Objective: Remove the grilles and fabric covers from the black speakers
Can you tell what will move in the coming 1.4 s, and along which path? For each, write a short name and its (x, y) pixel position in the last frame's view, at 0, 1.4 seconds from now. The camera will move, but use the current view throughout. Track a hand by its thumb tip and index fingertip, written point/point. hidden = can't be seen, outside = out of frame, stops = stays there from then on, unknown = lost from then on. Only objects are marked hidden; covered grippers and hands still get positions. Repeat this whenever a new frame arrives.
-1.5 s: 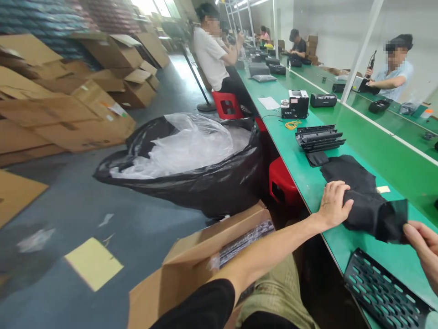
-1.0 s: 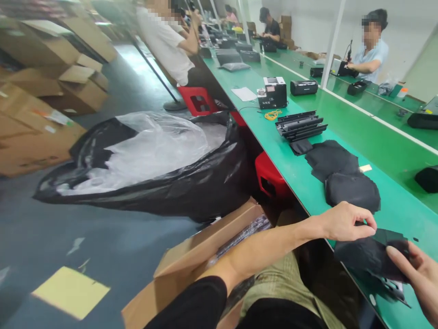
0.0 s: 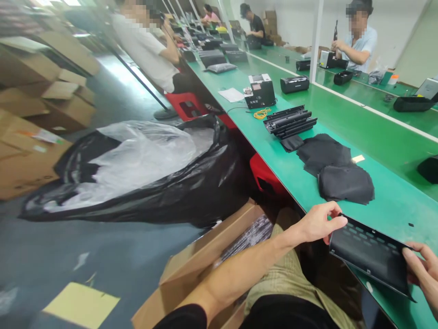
right hand: (402, 249)/(399, 248) (394, 254)/(393, 260)

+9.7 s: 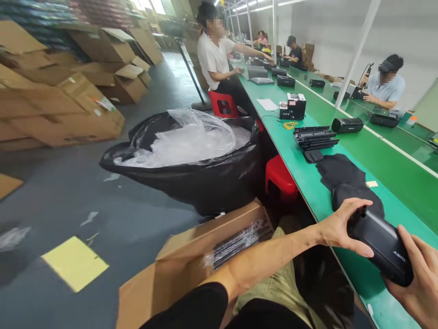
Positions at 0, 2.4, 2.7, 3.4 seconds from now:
black perforated grille: hidden (408, 267) (399, 262) (415, 250)
black speaker: (381, 245) (401, 267) (392, 265) (406, 255)
left hand: (378, 268)/(376, 203) (382, 232)/(378, 200) (383, 236)/(377, 199) (393, 219)/(380, 198)

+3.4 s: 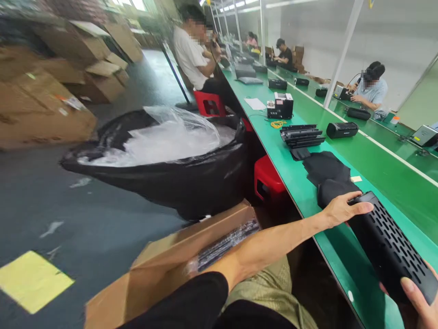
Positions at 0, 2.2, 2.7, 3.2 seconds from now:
black perforated grille: (396, 243) outside outside hidden
black speaker: (387, 249) outside outside hidden
left hand: (371, 213)/(361, 195) (351, 222)/(360, 222) (335, 213)/(338, 210) (324, 198)/(327, 198)

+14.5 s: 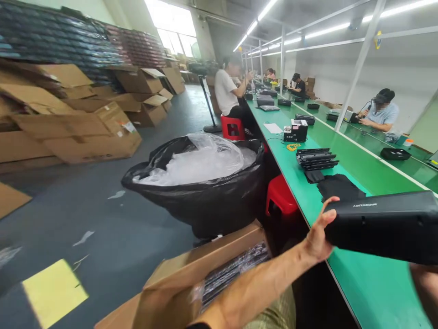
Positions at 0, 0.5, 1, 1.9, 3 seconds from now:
black perforated grille: hidden hidden hidden (392, 283) (396, 270)
black speaker: (383, 227) (386, 249) (395, 266) (389, 291) (393, 273)
left hand: (338, 215)/(343, 201) (385, 278)/(378, 206) (369, 259)/(359, 208) unknown
right hand: (393, 260)/(410, 230) (395, 280)/(407, 234) (417, 298)/outside (432, 290)/(415, 284) (413, 325)/(426, 273)

